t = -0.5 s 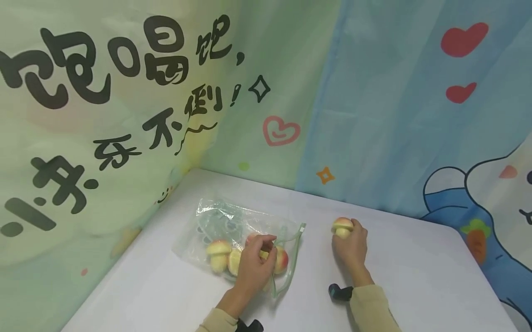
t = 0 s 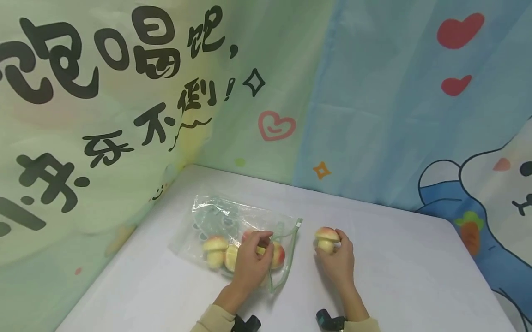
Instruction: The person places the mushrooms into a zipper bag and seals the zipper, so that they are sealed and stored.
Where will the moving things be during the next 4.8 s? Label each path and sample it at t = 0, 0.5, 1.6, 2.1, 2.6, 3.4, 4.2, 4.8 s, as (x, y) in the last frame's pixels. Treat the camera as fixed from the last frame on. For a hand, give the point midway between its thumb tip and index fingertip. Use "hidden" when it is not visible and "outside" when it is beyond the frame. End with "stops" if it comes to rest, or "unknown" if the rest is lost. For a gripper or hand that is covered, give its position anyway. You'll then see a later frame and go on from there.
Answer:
yellow mushroom with reddish cap: (327, 240) (312, 252) (288, 259) (272, 257) stops
left hand: (279, 238) (277, 237) (286, 242) (287, 244) (285, 242) (293, 257) (300, 207) (296, 203)
right hand: (333, 237) (317, 249) (290, 256) (286, 258) (300, 250) (303, 219) (301, 214) (295, 235)

